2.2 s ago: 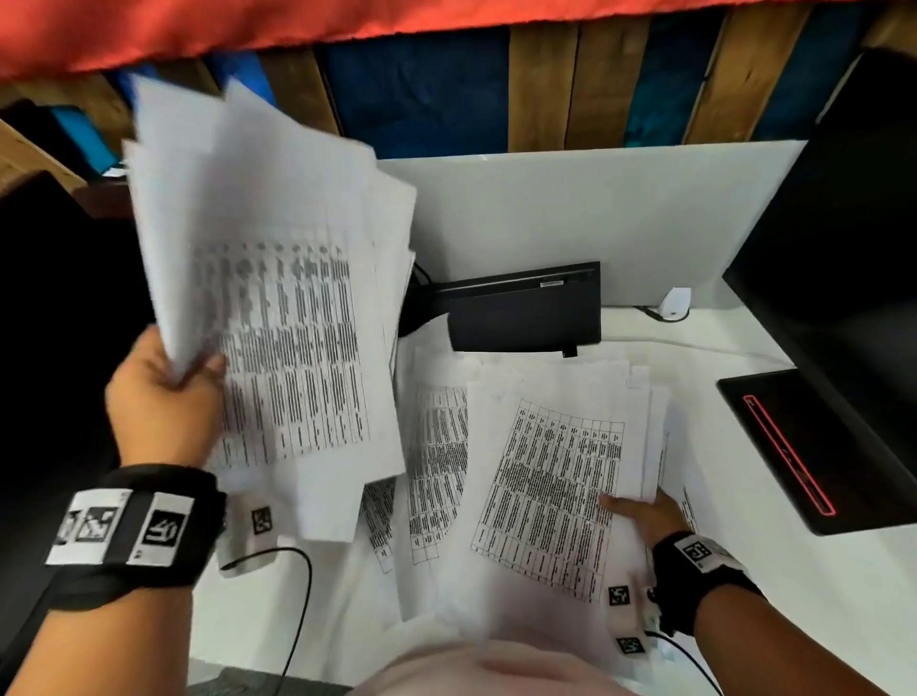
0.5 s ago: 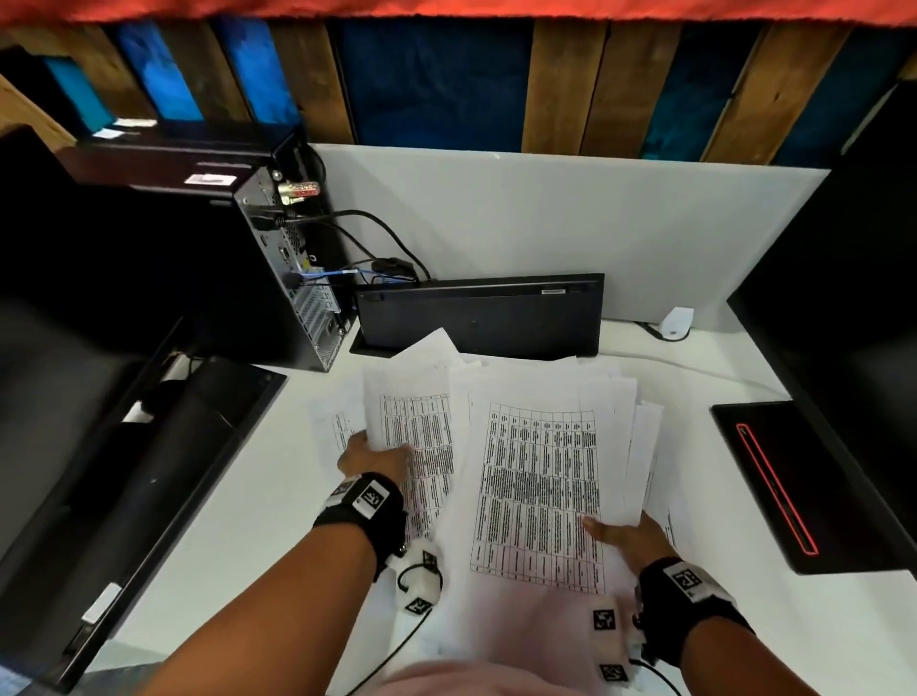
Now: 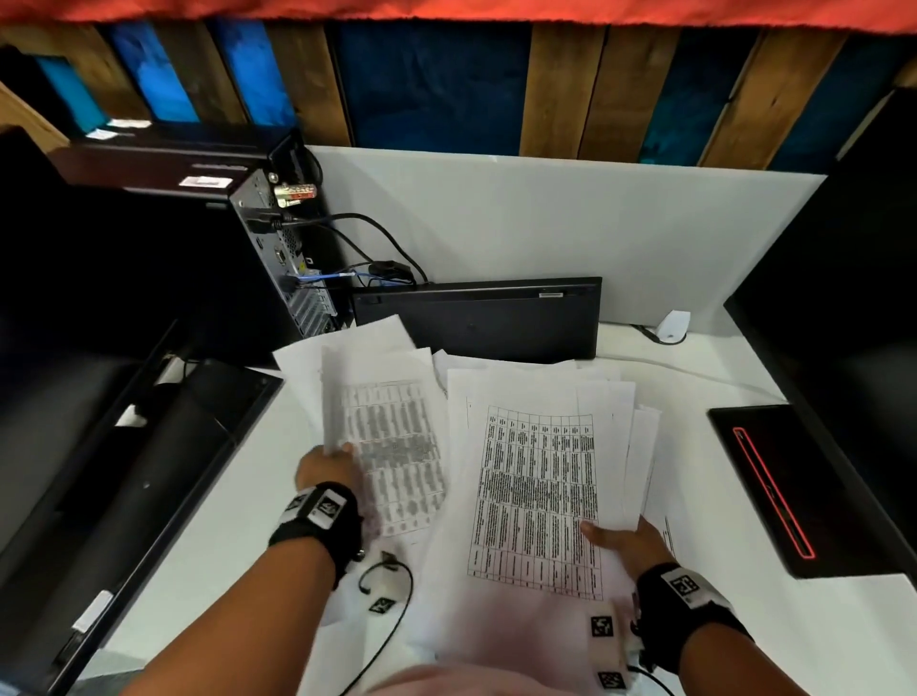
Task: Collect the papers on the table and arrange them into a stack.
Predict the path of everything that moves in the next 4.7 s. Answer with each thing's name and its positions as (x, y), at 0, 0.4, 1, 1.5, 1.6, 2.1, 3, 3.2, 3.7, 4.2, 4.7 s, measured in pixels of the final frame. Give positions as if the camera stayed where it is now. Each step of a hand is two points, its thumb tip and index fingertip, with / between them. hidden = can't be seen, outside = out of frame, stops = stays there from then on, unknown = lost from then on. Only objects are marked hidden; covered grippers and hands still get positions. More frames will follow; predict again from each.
stack of printed white papers: (516, 495) (516, 493) (536, 500) (502, 525) (508, 526) (506, 461) (218, 490) (216, 493) (267, 484) (334, 499) (406, 480)
left hand: (354, 445)/(344, 460) (390, 461)/(321, 458) (293, 314)/(287, 311) (420, 492)/(412, 456) (432, 502)/(426, 474) (467, 474)/(453, 439) (185, 510)/(177, 511) (176, 519)/(172, 517) (234, 492)/(225, 482) (301, 496)/(294, 502) (301, 435)/(325, 450)
right hand: (579, 527)/(593, 512) (578, 527)/(592, 512) (577, 516)/(597, 503) (617, 469)/(618, 480) (576, 490)/(591, 485) (556, 497)/(562, 467) (383, 511)/(424, 460) (377, 506)/(392, 478) (525, 497)/(589, 481) (599, 456)/(606, 443) (494, 445)/(514, 423)

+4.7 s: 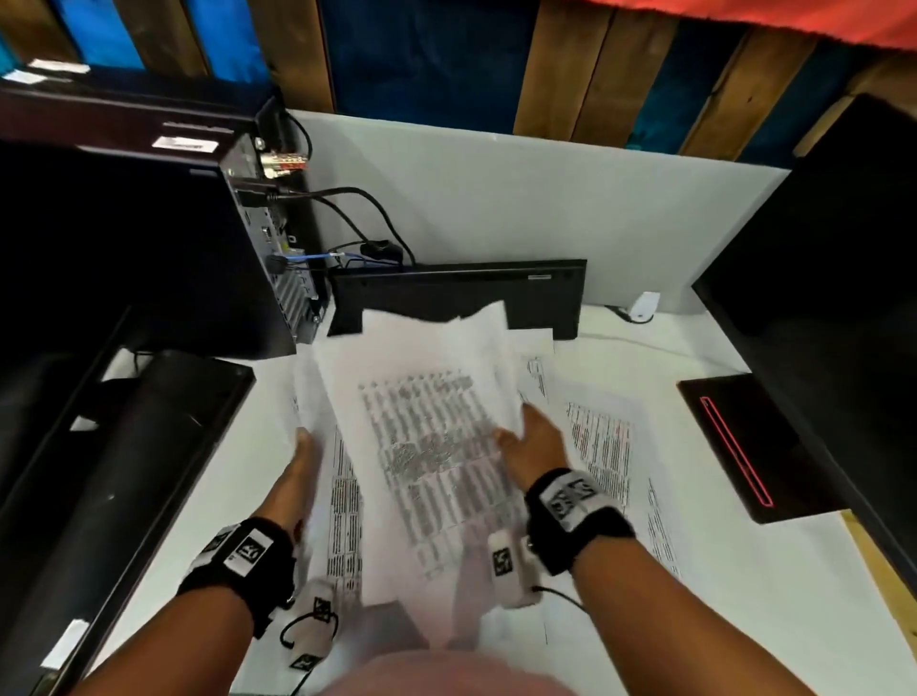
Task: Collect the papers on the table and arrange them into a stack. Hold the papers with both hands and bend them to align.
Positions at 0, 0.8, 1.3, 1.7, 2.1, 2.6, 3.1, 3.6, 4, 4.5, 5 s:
stack of printed white papers: (415, 466) (421, 487) (446, 486) (446, 491) (489, 443) (462, 466) (531, 265) (518, 328) (519, 347) (520, 343) (523, 351)
left hand: (303, 428)/(318, 442) (356, 501)/(324, 469) (392, 503)/(363, 467) (393, 492)/(355, 462) (381, 428)/(380, 448) (417, 482)/(379, 431) (447, 351)/(429, 299) (455, 364)/(435, 311) (463, 373)/(442, 313) (478, 353)/(435, 295) (464, 303)/(420, 262)
right hand: (505, 426)/(518, 404) (567, 438)/(604, 446) (544, 471)/(577, 460) (649, 361)/(657, 355) (535, 427)/(557, 402) (517, 472)/(543, 465) (567, 367)/(609, 351) (573, 376)/(603, 350) (572, 387)/(592, 359) (561, 370)/(617, 321) (582, 347)/(660, 302)

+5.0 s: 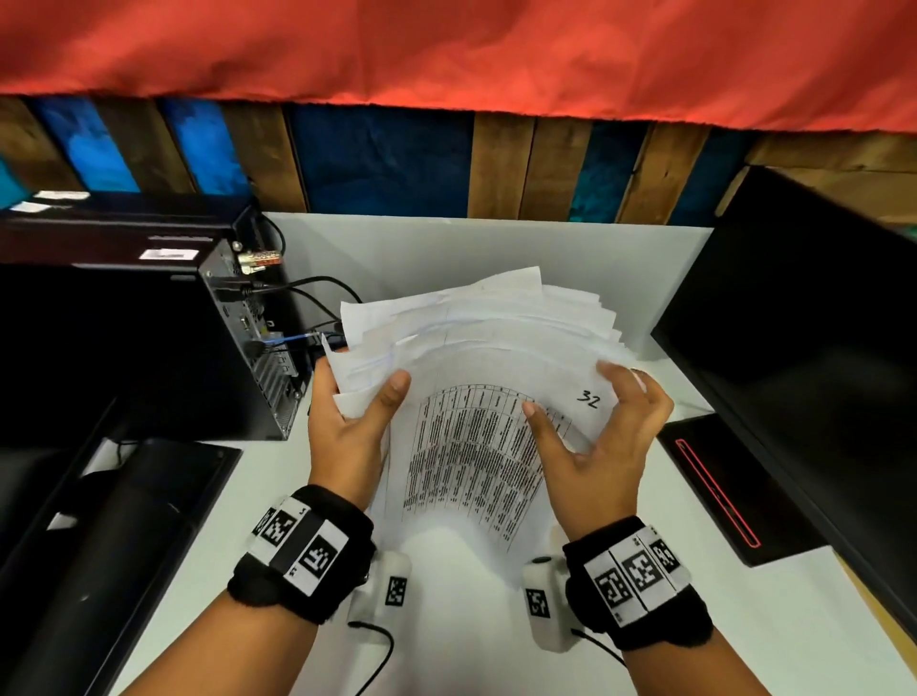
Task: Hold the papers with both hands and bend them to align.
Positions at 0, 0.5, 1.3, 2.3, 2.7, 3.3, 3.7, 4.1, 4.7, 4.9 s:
stack of printed white papers: (473, 416) (468, 418) (467, 419) (464, 430) (466, 450) (471, 458) (483, 454) (484, 440) (470, 361) (476, 380)
left hand: (410, 379)/(375, 342) (394, 371)/(367, 340) (397, 363)/(333, 313) (365, 346)/(366, 345) (381, 335)/(370, 341) (420, 357)/(398, 359) (419, 366)/(400, 349) (434, 414)/(408, 364) (405, 458)/(402, 435) (415, 465)/(404, 441)
right hand: (530, 406)/(593, 361) (524, 406)/(562, 368) (527, 394)/(600, 339) (528, 396)/(569, 357) (543, 404)/(576, 392) (530, 395)/(557, 354) (536, 419)/(584, 371) (523, 478)/(536, 435) (499, 476)/(512, 459) (492, 490)/(511, 469)

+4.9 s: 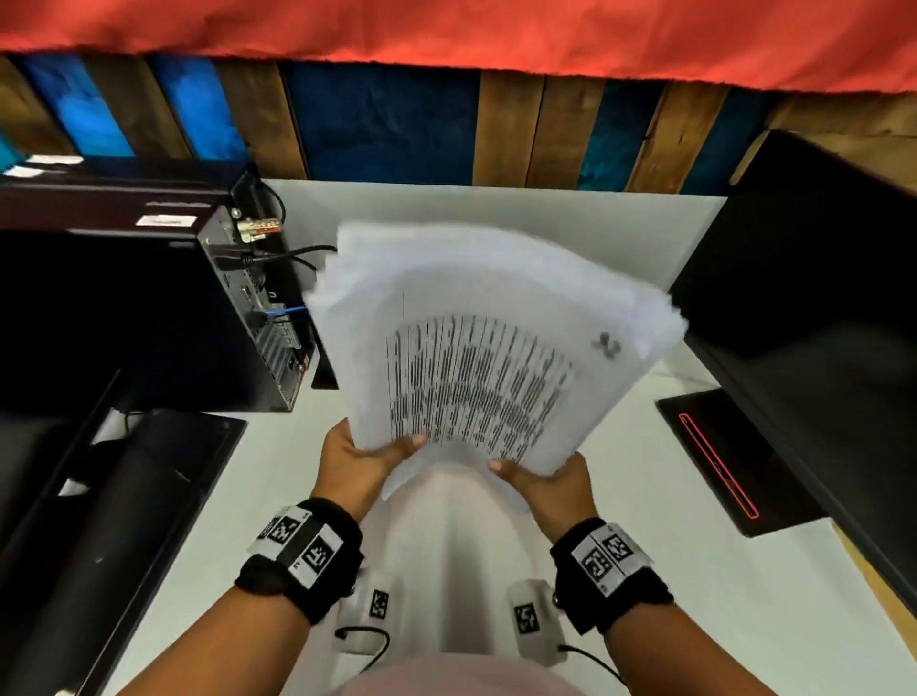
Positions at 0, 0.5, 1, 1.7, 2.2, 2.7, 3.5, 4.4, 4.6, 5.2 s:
stack of printed white papers: (480, 352) (466, 416) (462, 409) (467, 417) (468, 409) (467, 404) (471, 408) (468, 406) (475, 402) (477, 406)
left hand: (419, 435)/(408, 412) (413, 386)/(387, 348) (371, 325)/(378, 332) (380, 315)/(363, 342) (373, 332)/(387, 336) (398, 361)/(386, 333) (432, 406)/(403, 348) (390, 319)/(385, 319) (385, 326)/(393, 325) (408, 368)/(398, 326)
right hand: (495, 461)/(515, 440) (519, 398)/(625, 325) (515, 394)/(553, 350) (532, 392)/(563, 350) (512, 397)/(564, 335) (522, 379)/(583, 318) (533, 403)/(548, 363) (527, 385)/(557, 346) (528, 387)/(564, 339) (539, 394)/(566, 351)

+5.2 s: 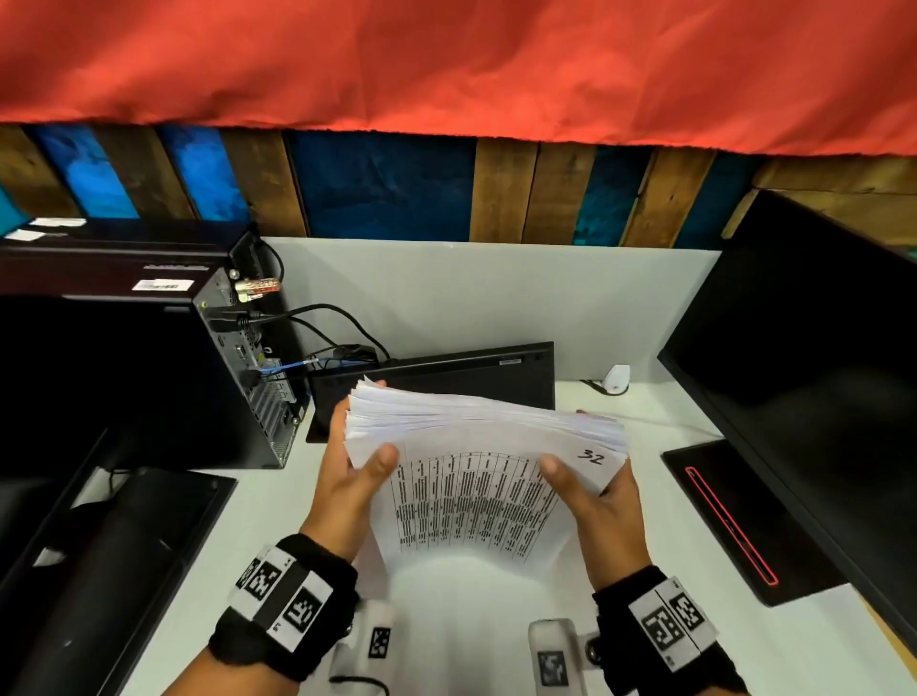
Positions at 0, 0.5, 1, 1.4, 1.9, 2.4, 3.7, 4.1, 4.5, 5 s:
left hand: (403, 448)/(394, 392) (438, 479)/(418, 417) (423, 443)/(395, 390) (369, 388)/(374, 381) (434, 485)/(423, 424) (428, 483)/(418, 432) (442, 474)/(417, 415) (395, 478)/(407, 453) (385, 467)/(390, 414) (402, 473)/(392, 425)
right hand: (541, 469)/(568, 415) (518, 479)/(534, 444) (526, 447)/(555, 392) (522, 445)/(555, 400) (516, 481)/(528, 439) (519, 477)/(532, 435) (516, 476)/(549, 424) (505, 496)/(523, 454) (504, 473)/(521, 438) (509, 479)/(529, 448)

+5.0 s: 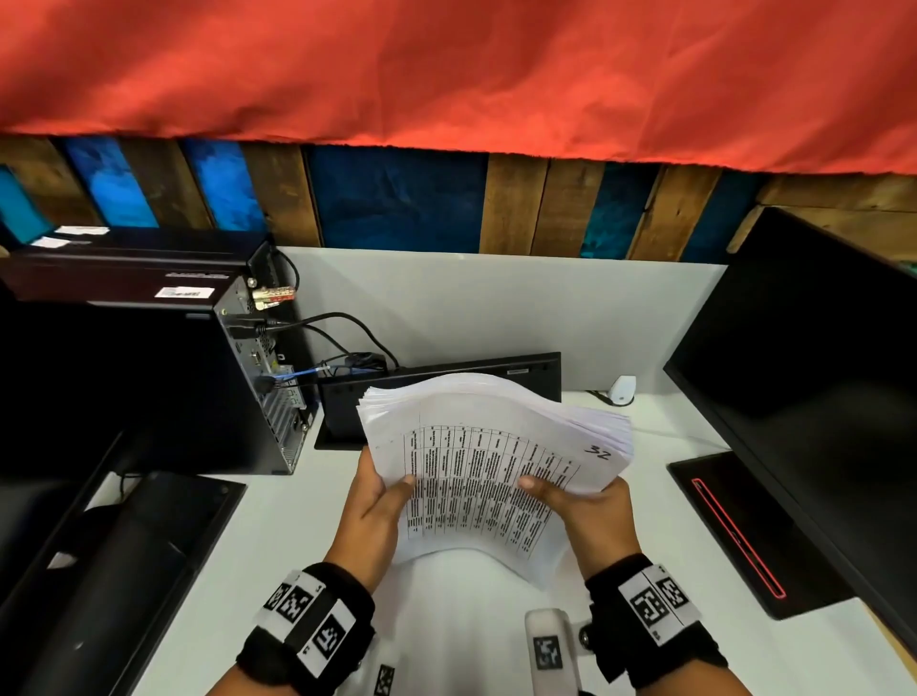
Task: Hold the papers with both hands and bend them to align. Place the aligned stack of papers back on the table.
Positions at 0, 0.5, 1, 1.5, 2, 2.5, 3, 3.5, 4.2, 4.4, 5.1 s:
stack of printed white papers: (481, 471) (477, 477) (489, 478) (489, 479) (484, 488) (456, 493) (455, 457) (472, 475) (478, 468) (459, 468) (456, 509)
left hand: (415, 480)/(405, 432) (400, 385)/(393, 385) (451, 448)/(416, 426) (443, 475)/(405, 415) (440, 456)/(439, 441) (353, 484)/(353, 453) (367, 541)/(363, 505) (362, 522)/(368, 506) (356, 529)/(349, 496) (372, 548)/(366, 509) (376, 538)/(366, 502)
right hand: (520, 487)/(540, 456) (534, 446)/(559, 407) (539, 449)/(568, 424) (546, 491)/(548, 466) (541, 450)/(541, 438) (554, 542)/(548, 501) (533, 526)/(543, 512) (552, 538)/(551, 508) (550, 527)/(557, 509) (537, 532)/(543, 516) (534, 546)/(550, 519)

